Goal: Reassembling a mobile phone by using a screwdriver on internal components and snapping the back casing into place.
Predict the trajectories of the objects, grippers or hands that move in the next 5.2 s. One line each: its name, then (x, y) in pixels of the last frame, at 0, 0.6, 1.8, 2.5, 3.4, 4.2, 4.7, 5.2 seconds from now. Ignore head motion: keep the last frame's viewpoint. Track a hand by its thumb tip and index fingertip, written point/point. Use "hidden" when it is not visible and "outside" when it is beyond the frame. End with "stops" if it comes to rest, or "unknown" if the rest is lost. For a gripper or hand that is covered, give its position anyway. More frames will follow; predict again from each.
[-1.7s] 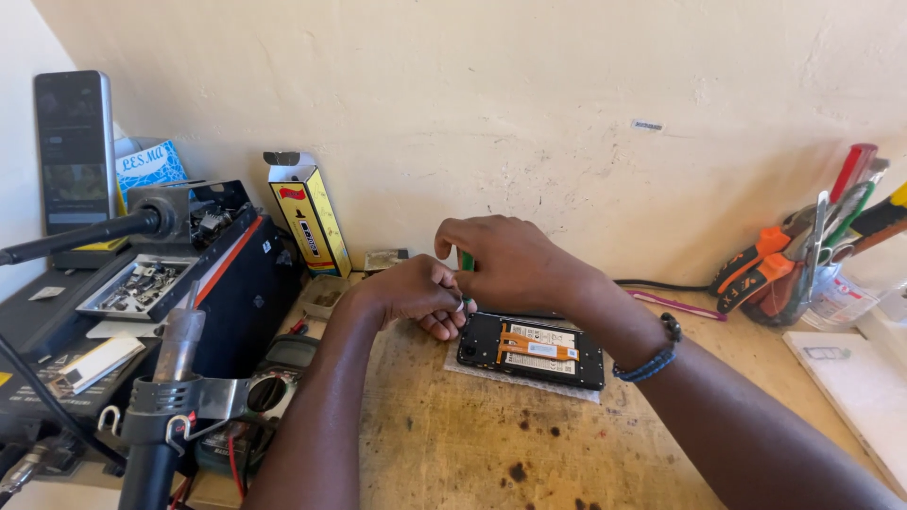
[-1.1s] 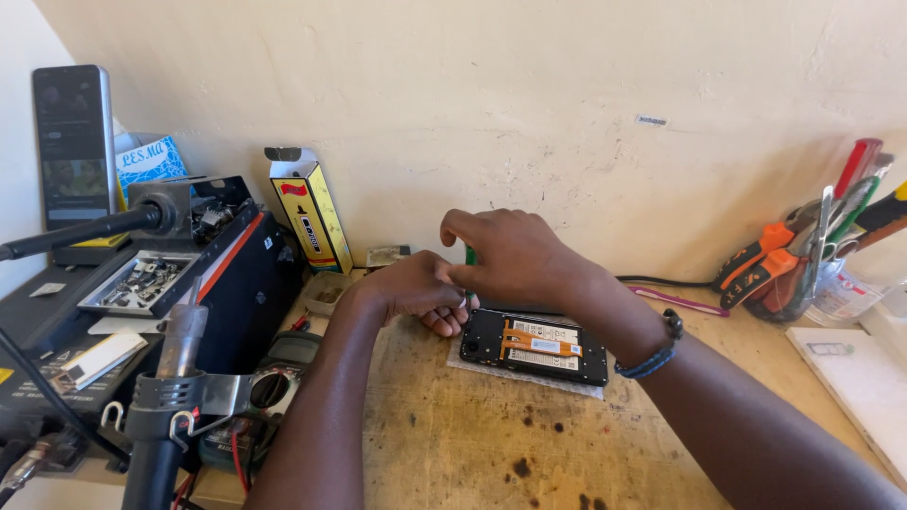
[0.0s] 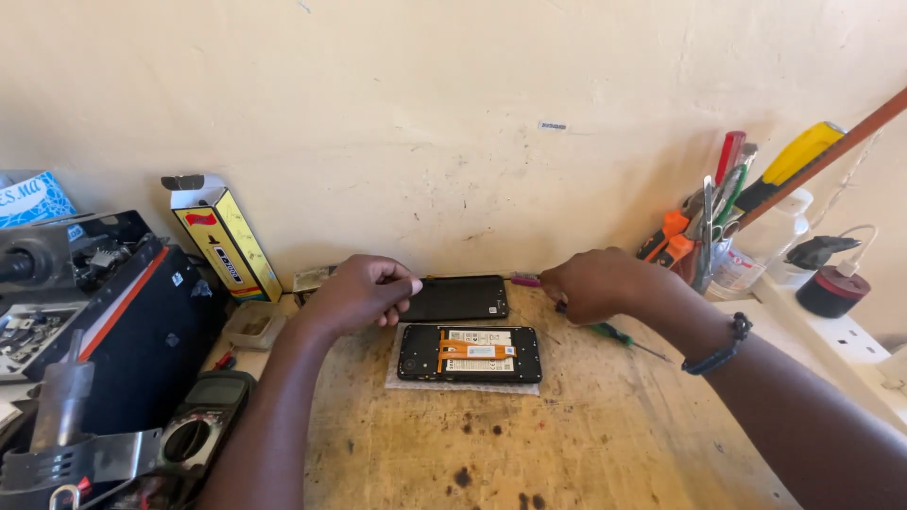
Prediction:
black phone back cover: (453, 299) (453, 299) (427, 278) (428, 278) (449, 283) (437, 319) (447, 326) (454, 325)
left hand: (409, 287)/(415, 289) (407, 262)/(413, 262) (376, 217)/(365, 241) (384, 233)/(361, 248) (387, 243)/(377, 247) (404, 213)/(428, 234) (417, 217)/(447, 247) (428, 203)/(453, 241)
right hand: (578, 309)/(561, 304) (495, 323)/(494, 311) (503, 320)/(496, 303) (259, 289)/(251, 286) (278, 255)/(261, 252) (472, 280)/(455, 287) (467, 286)/(448, 295) (464, 292)/(452, 298)

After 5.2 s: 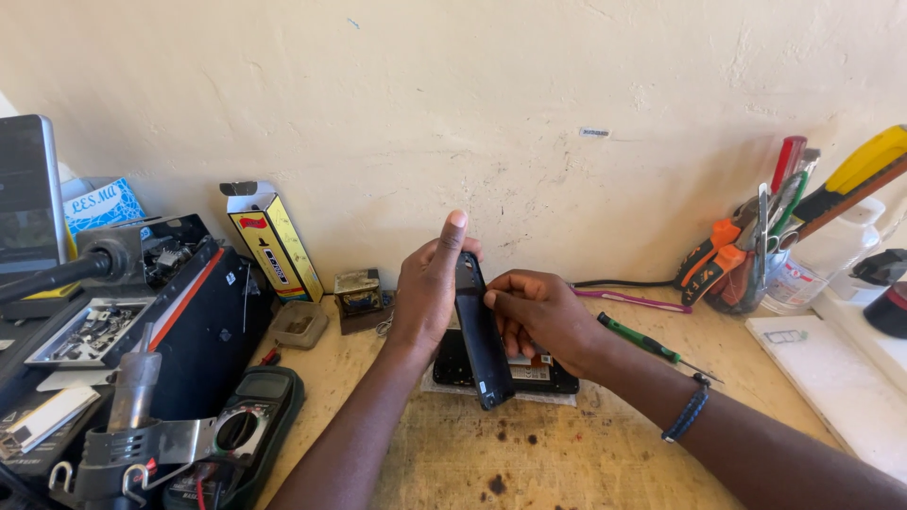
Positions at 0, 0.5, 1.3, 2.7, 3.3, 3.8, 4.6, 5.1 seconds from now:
black smartphone body: (513, 367) (513, 367) (513, 367) (513, 330) (539, 310) (530, 313) (502, 316) (494, 317)
black phone back cover: (482, 330) (486, 315) (451, 312) (401, 279) (447, 313) (485, 324) (477, 323) (479, 317)
left hand: (459, 210)/(483, 247) (480, 236)/(491, 266) (430, 229)/(446, 259) (364, 187)/(416, 209) (444, 216)/(472, 263) (472, 226)/(467, 260) (481, 220)/(493, 265) (509, 232)/(544, 265)
right hand: (493, 298)/(481, 303) (502, 279)/(487, 294) (514, 286)/(510, 290) (510, 363)/(513, 305) (512, 306)/(506, 292) (495, 301)/(507, 284) (464, 301)/(490, 289) (470, 273)/(490, 284)

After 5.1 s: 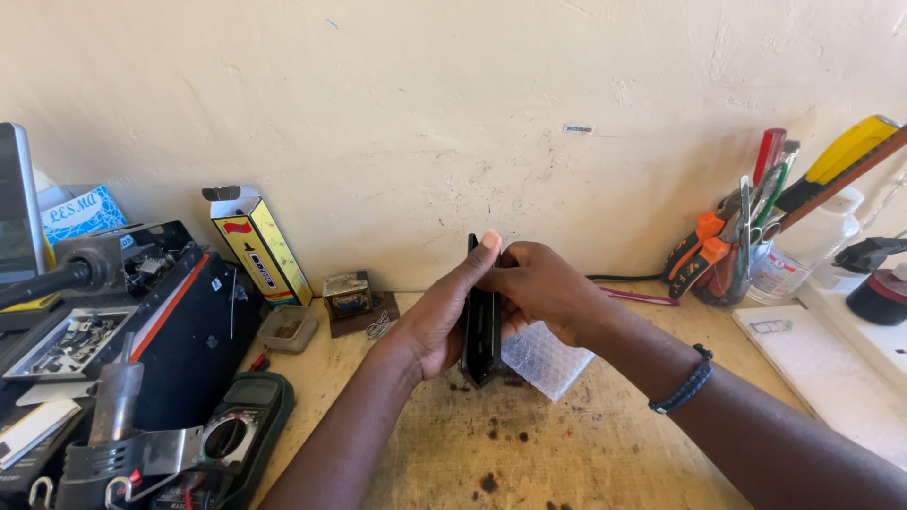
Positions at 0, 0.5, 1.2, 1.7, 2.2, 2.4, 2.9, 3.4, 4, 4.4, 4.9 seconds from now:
black smartphone body: (488, 315) (482, 312) (457, 299) (467, 316) (466, 316) (465, 317) (464, 318) (464, 319) (482, 294) (479, 277) (479, 285)
black phone back cover: (472, 315) (474, 312) (446, 296) (460, 311) (460, 312) (460, 313) (458, 314) (458, 315) (479, 288) hidden hidden
left hand: (499, 229)/(535, 261) (546, 289)/(520, 278) (469, 321)/(489, 279) (483, 342)/(519, 300) (483, 342)/(518, 299) (481, 344)/(518, 297) (481, 345)/(517, 297) (483, 346)/(518, 295) (466, 311)/(477, 283) (452, 244)/(446, 236) (464, 254)/(454, 245)
right hand: (461, 271)/(482, 282) (473, 244)/(475, 281) (519, 304)/(518, 311) (507, 266)/(496, 246) (509, 267)/(502, 249) (508, 268)/(503, 249) (508, 270)/(498, 256) (507, 268)/(500, 257) (505, 274)/(501, 256) (503, 263)/(503, 247) (506, 259)/(495, 253)

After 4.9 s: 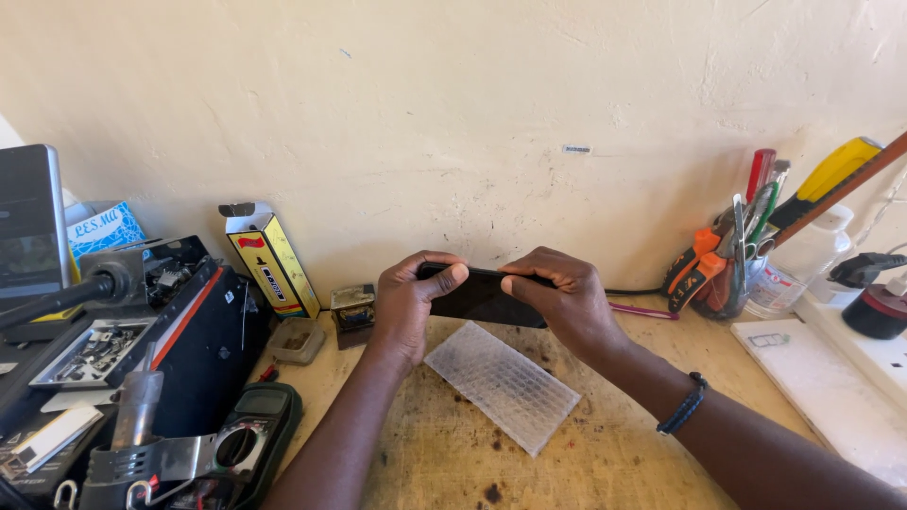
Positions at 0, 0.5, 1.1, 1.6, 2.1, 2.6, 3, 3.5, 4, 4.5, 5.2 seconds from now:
black smartphone body: (482, 296) (482, 298) (457, 270) (472, 283) (484, 301) (486, 297) (482, 298) (480, 298) (494, 279) (481, 301) (483, 304)
left hand: (467, 267)/(458, 258) (472, 273)/(460, 261) (423, 243)/(415, 239) (445, 254)/(434, 245) (480, 276)/(472, 265) (457, 250)/(459, 246) (454, 252)/(456, 248) (451, 251)/(453, 247) (447, 239)/(451, 229) (473, 254)/(475, 240) (483, 264)/(486, 252)
right hand: (508, 271)/(497, 266) (507, 279)/(495, 271) (509, 291)/(499, 281) (506, 285)/(503, 262) (497, 283)/(485, 281) (505, 272)/(490, 272) (500, 275)/(485, 274) (495, 279)/(484, 273) (509, 272)/(499, 260) (507, 264)/(503, 247) (507, 268)/(500, 260)

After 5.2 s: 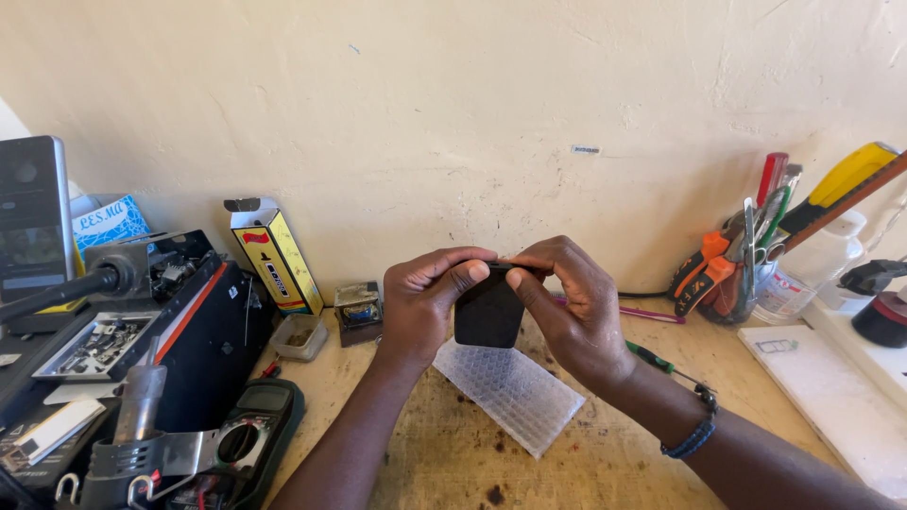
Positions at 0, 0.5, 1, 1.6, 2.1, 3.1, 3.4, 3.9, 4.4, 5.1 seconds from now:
black smartphone body: (489, 305) (489, 307) (489, 281) (499, 315) (498, 319) (488, 335) stops
left hand: (490, 263)/(493, 251) (487, 264)/(491, 252) (489, 266)/(486, 245) (494, 300)/(497, 289) (490, 298)/(496, 290) (485, 322)/(493, 306) (487, 316)/(495, 307) (490, 315)/(496, 309) (494, 321)/(495, 305) (484, 322)/(490, 302)
right hand: (514, 268)/(507, 260) (510, 272)/(508, 262) (523, 262)/(525, 243) (517, 289)/(509, 290) (520, 293)/(513, 300) (509, 318)/(513, 316) (506, 314)/(511, 325) (504, 309)/(508, 322) (510, 320)/(505, 314) (502, 326)/(498, 316)

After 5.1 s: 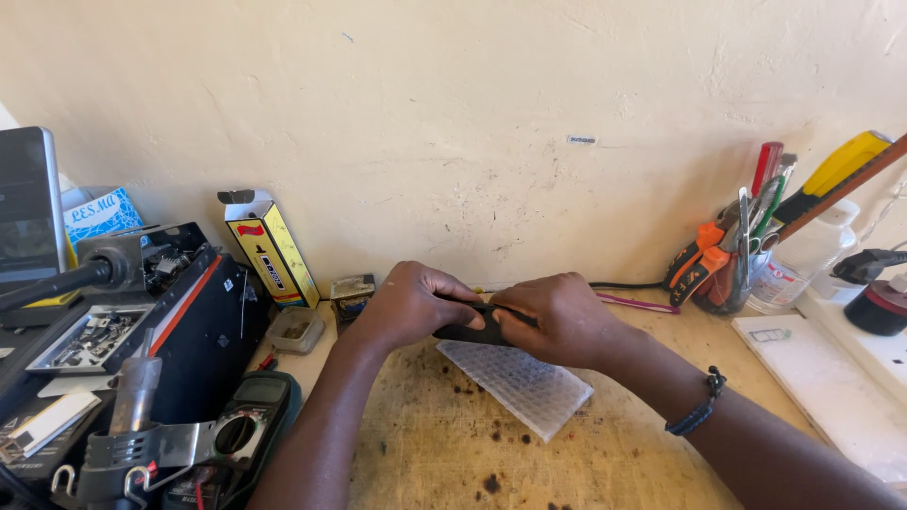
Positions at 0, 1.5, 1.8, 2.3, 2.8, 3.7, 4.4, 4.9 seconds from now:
black smartphone body: (485, 324) (485, 321) (484, 320) (457, 322) (456, 321) (474, 286) (470, 300) (468, 296)
left hand: (480, 314)/(486, 295) (451, 309)/(450, 288) (450, 310)/(449, 288) (448, 309)/(452, 290) (453, 306)/(453, 289) (469, 249)/(473, 233) (477, 260)/(480, 254) (468, 261)/(469, 254)
right hand: (498, 318)/(494, 309) (502, 307)/(500, 315) (498, 308)/(497, 310) (460, 301)/(484, 318) (460, 310)/(481, 316) (492, 267)/(477, 266) (479, 268)/(475, 279) (481, 277)/(485, 282)

